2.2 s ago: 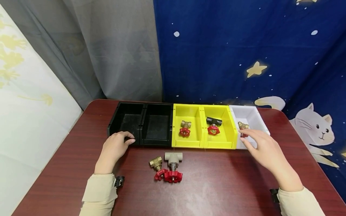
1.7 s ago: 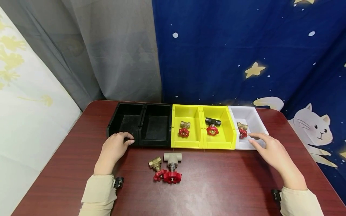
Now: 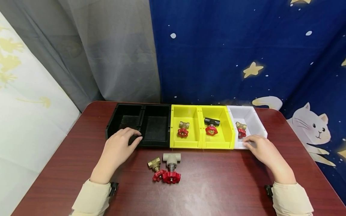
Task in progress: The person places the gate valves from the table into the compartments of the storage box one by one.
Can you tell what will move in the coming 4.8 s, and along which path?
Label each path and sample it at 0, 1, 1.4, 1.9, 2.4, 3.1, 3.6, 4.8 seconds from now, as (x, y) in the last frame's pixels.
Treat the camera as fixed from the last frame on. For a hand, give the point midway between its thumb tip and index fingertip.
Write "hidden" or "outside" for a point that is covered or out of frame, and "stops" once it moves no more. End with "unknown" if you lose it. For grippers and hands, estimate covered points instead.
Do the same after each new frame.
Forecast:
brass gate valve with red handwheel: (156, 169) (156, 169) (157, 169) (158, 170) (157, 169) (155, 167) (155, 155) (156, 128)
left hand: (138, 138) (155, 164) (155, 168) (156, 169) (156, 168) (155, 166) (154, 153) (154, 127)

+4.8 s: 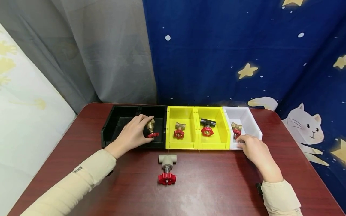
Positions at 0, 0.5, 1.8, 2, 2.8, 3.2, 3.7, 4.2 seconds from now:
left hand: (150, 128) (153, 126) (155, 130) (155, 131) (154, 130) (152, 130) (158, 144) (165, 160)

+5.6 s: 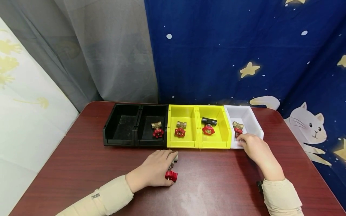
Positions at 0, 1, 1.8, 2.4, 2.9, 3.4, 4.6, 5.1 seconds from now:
beige plastic gate valve with red handwheel: (171, 167) (161, 166) (138, 161) (122, 153) (118, 140) (120, 127) (129, 123) (129, 125)
left hand: (173, 167) (164, 166) (142, 160) (126, 151) (121, 139) (122, 127) (128, 123) (128, 126)

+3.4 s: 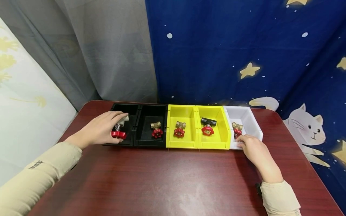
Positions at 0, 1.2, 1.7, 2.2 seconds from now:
beige plastic gate valve with red handwheel: (119, 127) (128, 123) (128, 125) hidden
left hand: (121, 127) (127, 123) (127, 126) unknown

